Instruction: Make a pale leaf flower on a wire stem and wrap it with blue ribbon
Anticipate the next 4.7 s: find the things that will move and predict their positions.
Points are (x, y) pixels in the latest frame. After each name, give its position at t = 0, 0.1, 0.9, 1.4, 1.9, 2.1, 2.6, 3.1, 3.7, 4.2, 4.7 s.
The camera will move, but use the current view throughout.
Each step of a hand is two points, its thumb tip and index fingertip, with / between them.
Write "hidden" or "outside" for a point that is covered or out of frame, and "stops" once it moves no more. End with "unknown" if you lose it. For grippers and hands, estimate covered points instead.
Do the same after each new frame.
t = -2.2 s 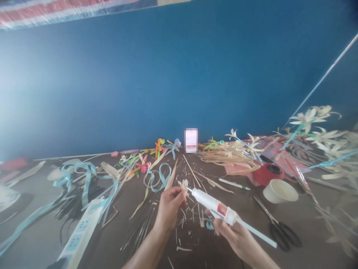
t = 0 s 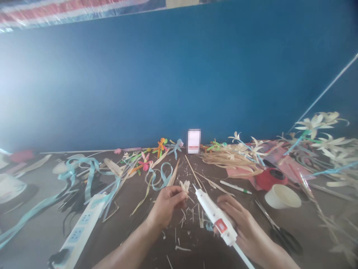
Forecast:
white hot glue gun: (216, 217) (215, 217) (211, 226) (209, 228) (214, 229) (236, 209) (234, 196) (237, 197) stops
pale leaf flower on wire stem: (185, 187) (185, 186) (184, 187) (183, 187) (183, 186) (183, 184) (193, 185) (198, 191) (201, 195) (204, 202) (206, 210)
left hand: (187, 193)/(187, 198) (187, 192)/(187, 198) (189, 194)/(188, 200) (187, 193)/(187, 200) (186, 192)/(186, 198) (185, 191)/(186, 197) (196, 190)/(197, 196) (200, 197)/(201, 204) (201, 201)/(204, 207) (204, 206)/(207, 212) (202, 213)/(208, 214)
right hand: (219, 224)/(214, 214) (220, 224)/(215, 215) (218, 231)/(212, 223) (223, 229)/(210, 221) (222, 233)/(215, 222) (238, 218)/(235, 208) (240, 202)/(239, 192) (204, 195)/(203, 197) (204, 199)/(204, 200) (208, 204)/(207, 205) (209, 210)/(208, 211)

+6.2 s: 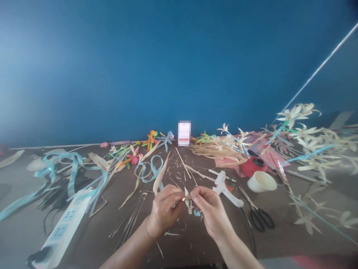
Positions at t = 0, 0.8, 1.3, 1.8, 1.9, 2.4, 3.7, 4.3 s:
pale leaf flower on wire stem: (187, 196) (184, 191) (181, 189) (176, 182) (176, 182) (180, 186) (188, 201) (190, 208)
left hand: (183, 199)/(188, 199) (180, 194)/(183, 195) (178, 193)/(182, 193) (179, 188)/(179, 190) (179, 188)/(179, 190) (181, 193)/(181, 193) (187, 202)/(189, 204) (190, 208)/(190, 210)
right hand: (191, 191)/(194, 203) (191, 194)/(187, 193) (194, 195)/(188, 195) (188, 192)/(189, 191) (185, 193)/(185, 194) (187, 194)/(188, 200) (196, 195)/(193, 193) (193, 200)/(197, 210)

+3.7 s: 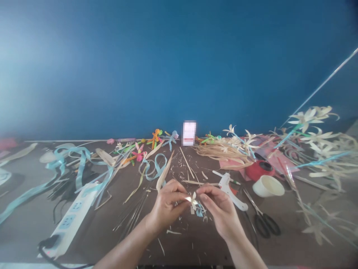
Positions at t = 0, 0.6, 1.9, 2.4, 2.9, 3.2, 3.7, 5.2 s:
left hand: (190, 201)/(192, 203) (193, 208)/(194, 209) (189, 207)/(190, 210) (187, 203)/(186, 208) (186, 205)/(189, 208) (186, 206)/(190, 207) (186, 204)/(190, 207) (185, 200)/(187, 203)
right hand: (200, 194)/(197, 193) (197, 200)/(200, 210) (195, 209)/(193, 204) (205, 198)/(203, 195) (193, 198)/(196, 208) (192, 196)/(194, 206) (193, 199)/(196, 208) (190, 200)/(187, 211)

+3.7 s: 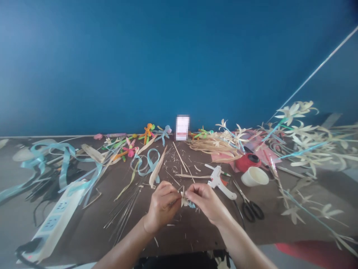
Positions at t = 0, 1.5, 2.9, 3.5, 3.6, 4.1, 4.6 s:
pale leaf flower on wire stem: (183, 196) (181, 191) (183, 194) (182, 194) (182, 194) (174, 186) (175, 186)
left hand: (179, 197)/(183, 200) (178, 193)/(180, 196) (178, 195)/(181, 199) (178, 196)/(181, 199) (178, 195)/(181, 199) (177, 190)/(177, 194) (179, 193)/(179, 193)
right hand: (186, 192)/(189, 201) (183, 193)/(180, 204) (187, 188)/(188, 195) (187, 189)/(191, 198) (185, 192)/(191, 200) (187, 190)/(184, 194) (180, 194)/(181, 199)

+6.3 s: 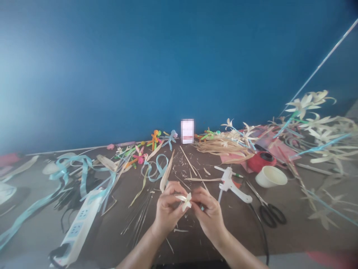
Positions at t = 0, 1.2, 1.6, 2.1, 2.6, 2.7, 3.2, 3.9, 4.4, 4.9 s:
pale leaf flower on wire stem: (186, 200) (185, 201) (187, 201) (188, 201) (181, 191) (182, 189) (183, 191) (164, 176) (164, 179) (165, 182)
small pale leaf petal piece: (206, 172) (206, 172) (206, 172) (206, 172) (206, 172) (206, 172) (204, 170) (207, 163) stops
left hand: (190, 203)/(191, 205) (188, 205)/(193, 204) (191, 207)/(194, 203) (191, 205)/(194, 203) (183, 195)/(184, 199) (183, 194)/(184, 199) (182, 193)/(185, 197) (169, 182)/(168, 180) (168, 185)/(167, 183) (168, 188)/(168, 186)
right hand: (189, 202)/(186, 203) (189, 205)/(188, 207) (189, 205)/(189, 206) (191, 204)/(190, 206) (204, 187)/(201, 184) (211, 178)/(208, 177) (207, 170)/(204, 172) (210, 172)/(209, 166) (230, 201)/(229, 205) (207, 209)/(204, 213)

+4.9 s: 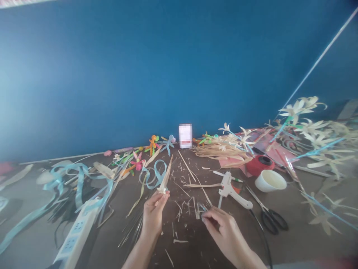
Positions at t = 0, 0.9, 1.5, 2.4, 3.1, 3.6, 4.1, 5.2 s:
pale leaf flower on wire stem: (163, 190) (133, 190) (141, 207) (117, 186) (170, 202) (157, 191) (159, 191) (136, 207)
long pale dried leaf: (167, 175) (167, 175) (167, 175) (167, 175) (167, 175) (167, 180) (177, 179) (154, 171)
left hand: (166, 196)/(166, 194) (137, 196)/(135, 194) (142, 213)/(142, 212) (123, 190)/(123, 189) (172, 210)/(174, 208) (160, 197)/(159, 196) (162, 194)/(162, 195) (135, 211)/(135, 215)
right hand: (207, 218)/(204, 223) (197, 223)/(191, 226) (184, 244)/(178, 244) (195, 230)/(190, 228) (198, 227)/(191, 212) (222, 220)/(216, 220) (205, 229)/(199, 230) (202, 233)/(196, 234)

